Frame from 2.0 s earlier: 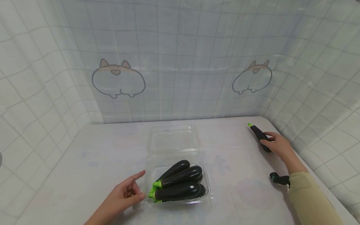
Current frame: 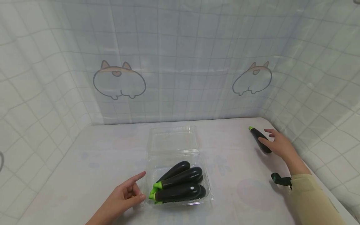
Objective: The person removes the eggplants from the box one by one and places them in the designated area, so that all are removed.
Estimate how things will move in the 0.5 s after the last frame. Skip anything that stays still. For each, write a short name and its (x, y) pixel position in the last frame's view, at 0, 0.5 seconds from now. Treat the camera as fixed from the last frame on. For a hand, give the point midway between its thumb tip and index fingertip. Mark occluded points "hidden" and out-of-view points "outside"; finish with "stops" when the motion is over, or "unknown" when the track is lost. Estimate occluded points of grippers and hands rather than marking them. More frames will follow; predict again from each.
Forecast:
right hand: (258, 135) (241, 129)

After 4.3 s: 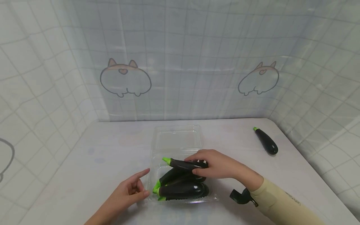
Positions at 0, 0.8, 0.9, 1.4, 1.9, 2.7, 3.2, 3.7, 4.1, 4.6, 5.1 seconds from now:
dark eggplant with green stem: (186, 165) (200, 157) (202, 157) (209, 151) (218, 145) (231, 139) (238, 137) (243, 138) (246, 138) (247, 140) (247, 141)
right hand: (185, 168) (199, 159) (200, 158) (206, 153) (215, 146) (227, 140) (235, 137) (240, 137) (243, 137) stops

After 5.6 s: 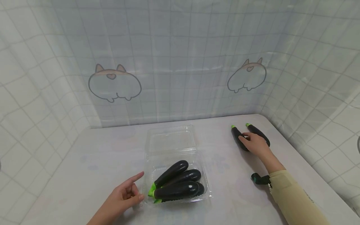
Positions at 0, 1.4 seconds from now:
right hand: (238, 136) (232, 127)

